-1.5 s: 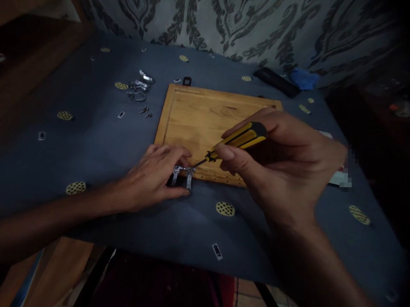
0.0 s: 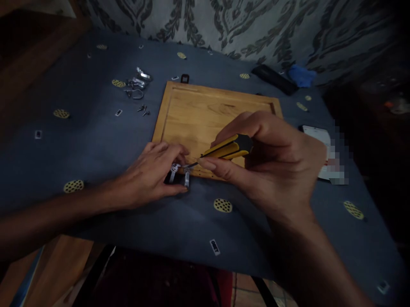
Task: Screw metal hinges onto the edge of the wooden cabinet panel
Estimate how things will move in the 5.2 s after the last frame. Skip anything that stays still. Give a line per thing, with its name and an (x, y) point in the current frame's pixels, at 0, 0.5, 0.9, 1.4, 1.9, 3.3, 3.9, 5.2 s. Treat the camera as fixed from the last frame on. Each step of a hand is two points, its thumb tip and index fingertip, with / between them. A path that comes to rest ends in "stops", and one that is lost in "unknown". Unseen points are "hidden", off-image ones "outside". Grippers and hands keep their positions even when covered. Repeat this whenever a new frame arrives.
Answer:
yellow and black screwdriver: (222, 150) (235, 141) (228, 144) (221, 147) (225, 151) (220, 148) (238, 144) (220, 146)
right hand: (184, 161)/(233, 163) (201, 139)/(243, 156) (191, 145)/(237, 159) (194, 151)/(206, 148) (185, 155)/(228, 161) (203, 150)/(210, 133) (221, 135)/(246, 143) (200, 149)/(218, 143)

